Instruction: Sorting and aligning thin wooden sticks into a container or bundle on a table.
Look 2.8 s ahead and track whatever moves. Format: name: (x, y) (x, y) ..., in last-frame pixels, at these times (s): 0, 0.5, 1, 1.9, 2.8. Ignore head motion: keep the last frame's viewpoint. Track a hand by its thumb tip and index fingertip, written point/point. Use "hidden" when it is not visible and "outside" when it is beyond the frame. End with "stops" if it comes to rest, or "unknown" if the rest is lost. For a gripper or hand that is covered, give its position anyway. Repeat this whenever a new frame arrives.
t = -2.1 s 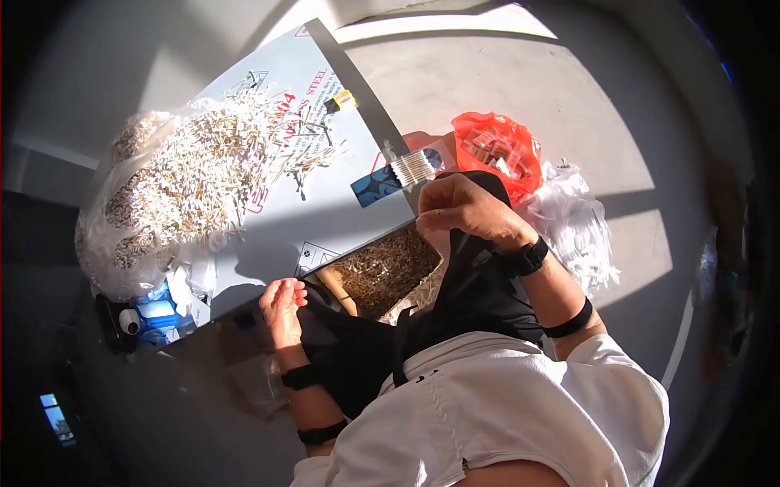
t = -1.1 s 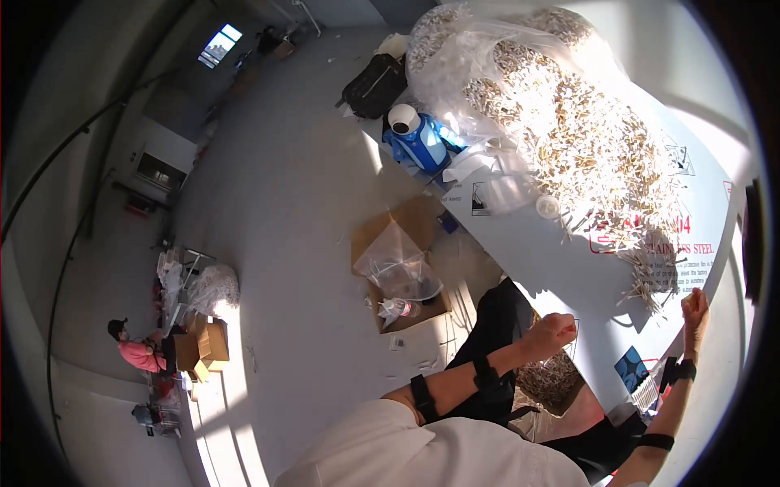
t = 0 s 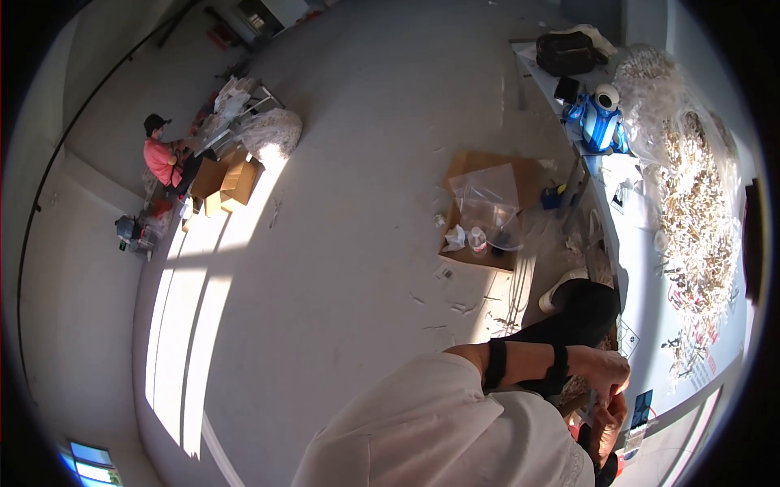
stack of yellow labels: hidden (613, 411) (620, 425) (628, 420) (706, 383)
left hand: (604, 405)/(609, 396) (603, 409)/(607, 401) (605, 410)/(614, 409) (618, 405)/(619, 407) (666, 373)/(664, 376)
right hand: (600, 406)/(606, 384) (596, 415)/(611, 401) (600, 417)/(615, 407) (611, 411)/(621, 402) (700, 378)/(706, 379)

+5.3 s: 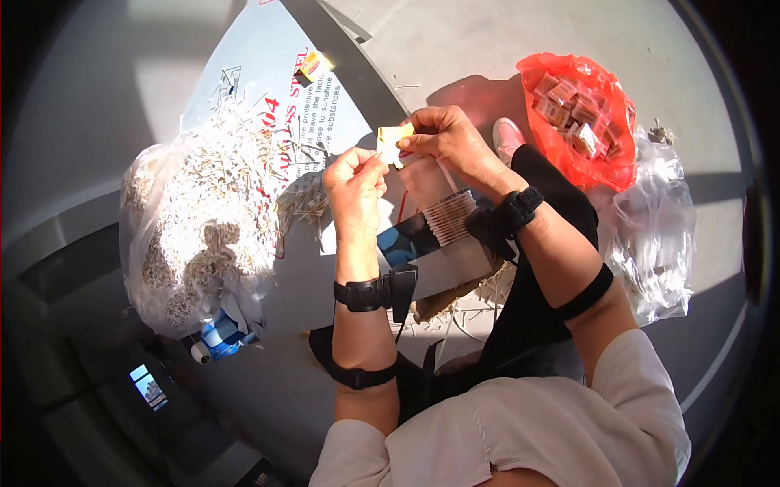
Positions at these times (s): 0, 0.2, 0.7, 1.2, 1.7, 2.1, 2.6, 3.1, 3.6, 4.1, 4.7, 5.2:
small bunch of yellow labels: (394, 140) (402, 123) (397, 124) (393, 122) (393, 123) (400, 117) (412, 110) (441, 95) (450, 84) (431, 98) (404, 140) (401, 122)
yellow label: hidden (374, 127) (368, 132) (361, 138) stops
yellow label: hidden hidden hidden hidden hidden (362, 123) (323, 171) stops
left hand: (385, 152)/(386, 158) (368, 136)/(365, 147) (373, 124)/(370, 129) (338, 121)/(331, 124) (375, 129)/(376, 130) (362, 124)/(357, 133) (299, 194)/(297, 203) (250, 293)/(250, 294) (253, 281)/(253, 280) (340, 167)/(342, 166) (392, 147)/(384, 158) (371, 134)/(370, 136)
right hand: (401, 140)/(400, 140) (403, 121)/(404, 121) (397, 118)/(397, 119) (398, 115)/(399, 120) (394, 117)/(398, 122) (402, 111)/(404, 115) (416, 103)/(415, 105) (449, 88)/(448, 91) (457, 80)/(456, 84) (441, 90)/(435, 93) (408, 133)/(408, 134) (407, 117)/(410, 123)

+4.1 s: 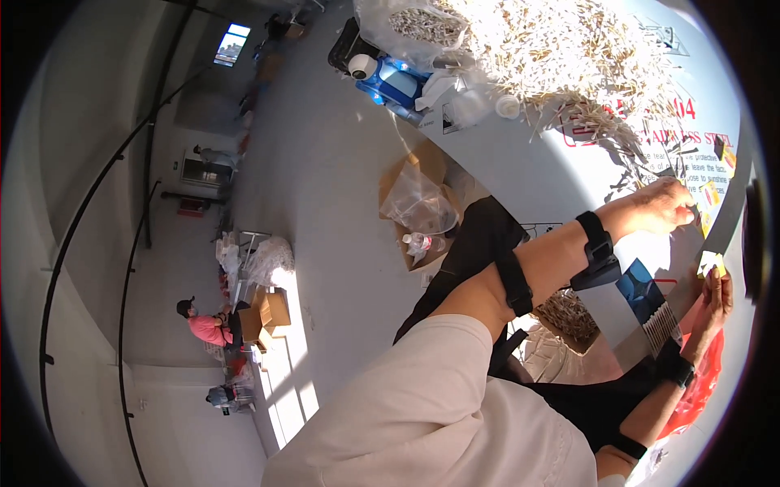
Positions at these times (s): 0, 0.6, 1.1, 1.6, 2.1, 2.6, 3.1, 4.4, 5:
small bunch of yellow labels: (712, 264) (704, 267) (713, 261) (712, 259) (714, 258) (711, 256) (718, 263) (725, 284) (724, 281)
yellow label: hidden hidden hidden (709, 241) (705, 211) (712, 222) stops
left hand: (682, 209)/(680, 209) (700, 258)/(693, 253) (698, 227)/(696, 226) (711, 230)/(708, 229) (705, 195)/(702, 193) (706, 241)/(702, 238) (682, 238)/(680, 230) (451, 97)/(449, 98) (500, 102)/(497, 106)
right hand: (718, 274)/(715, 268) (708, 269)/(706, 269) (716, 267)/(712, 269) (716, 261)/(714, 262) (718, 261)/(715, 262) (716, 259)/(714, 258) (722, 265)/(719, 266) (726, 292)/(724, 290) (725, 290)/(724, 288)

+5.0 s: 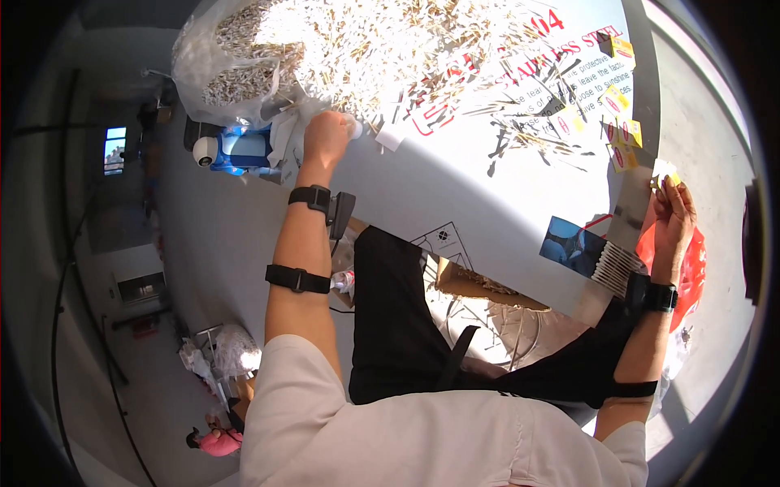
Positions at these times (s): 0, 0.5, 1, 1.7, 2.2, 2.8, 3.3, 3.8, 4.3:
small bunch of yellow labels: (665, 174) (649, 170) (644, 164) stops
left hand: (344, 123)/(343, 128) (499, 106)/(495, 105) (635, 161)/(626, 163) (630, 156)/(626, 156) (613, 163)/(607, 166) (594, 151)/(593, 147) (619, 159)/(613, 162) (579, 139)/(575, 141) (627, 154)/(619, 156)
right hand: (671, 182)/(669, 181) (657, 169)/(654, 172) (648, 168)/(646, 169) (649, 163)/(646, 162) stops

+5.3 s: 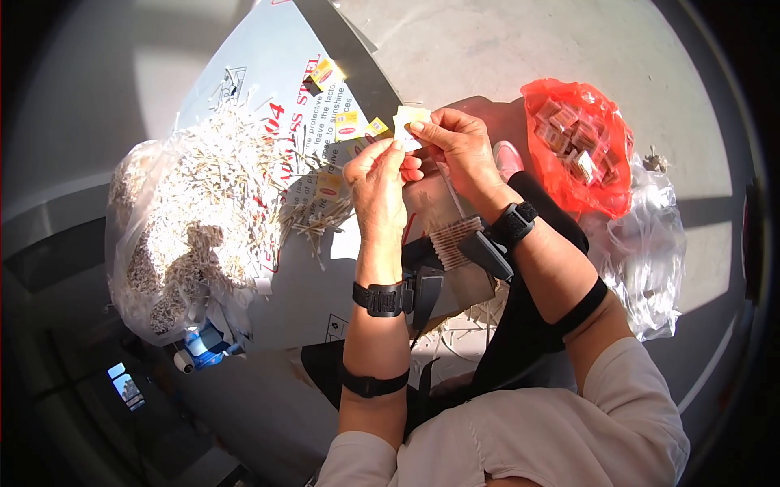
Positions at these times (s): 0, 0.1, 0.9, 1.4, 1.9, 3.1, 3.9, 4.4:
left hand: (394, 137)/(401, 139) (397, 138)/(404, 144) (317, 101)/(313, 95) (319, 93)/(323, 87) (319, 94)/(322, 88) (323, 94)/(327, 90) (319, 95)/(321, 92) (324, 99)/(322, 96)
right hand: (413, 123)/(420, 133) (415, 122)/(424, 133) (356, 57)/(354, 54) (330, 73)/(331, 61) (334, 71)/(334, 65) (330, 84)/(335, 69) (331, 81)/(343, 72) (331, 79)/(335, 74)

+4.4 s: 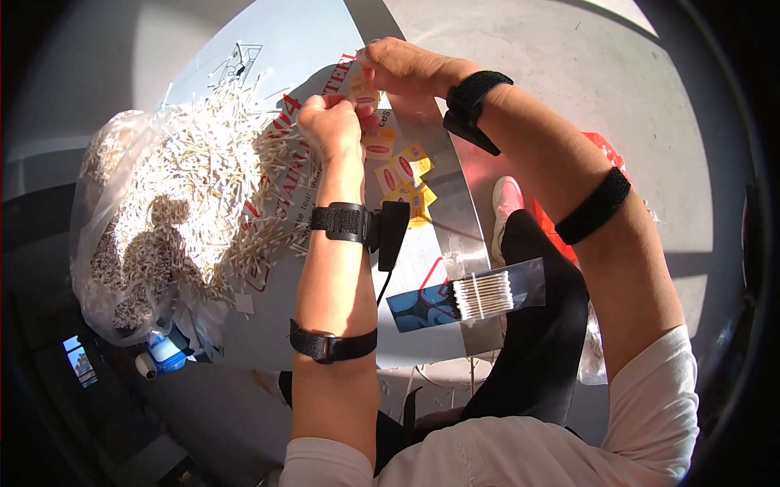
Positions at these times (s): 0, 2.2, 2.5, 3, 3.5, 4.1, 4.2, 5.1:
left hand: (350, 103)/(349, 100) (354, 113)/(359, 89) (359, 113)/(361, 90) (361, 108)/(364, 83) (368, 112)/(365, 84) stops
right hand: (364, 82)/(367, 77) (392, 85)/(388, 78) (388, 86)/(388, 80) (391, 88)/(391, 83) (389, 80)/(388, 75) (395, 88)/(393, 82) (395, 85)/(392, 80) (396, 88)/(401, 81)

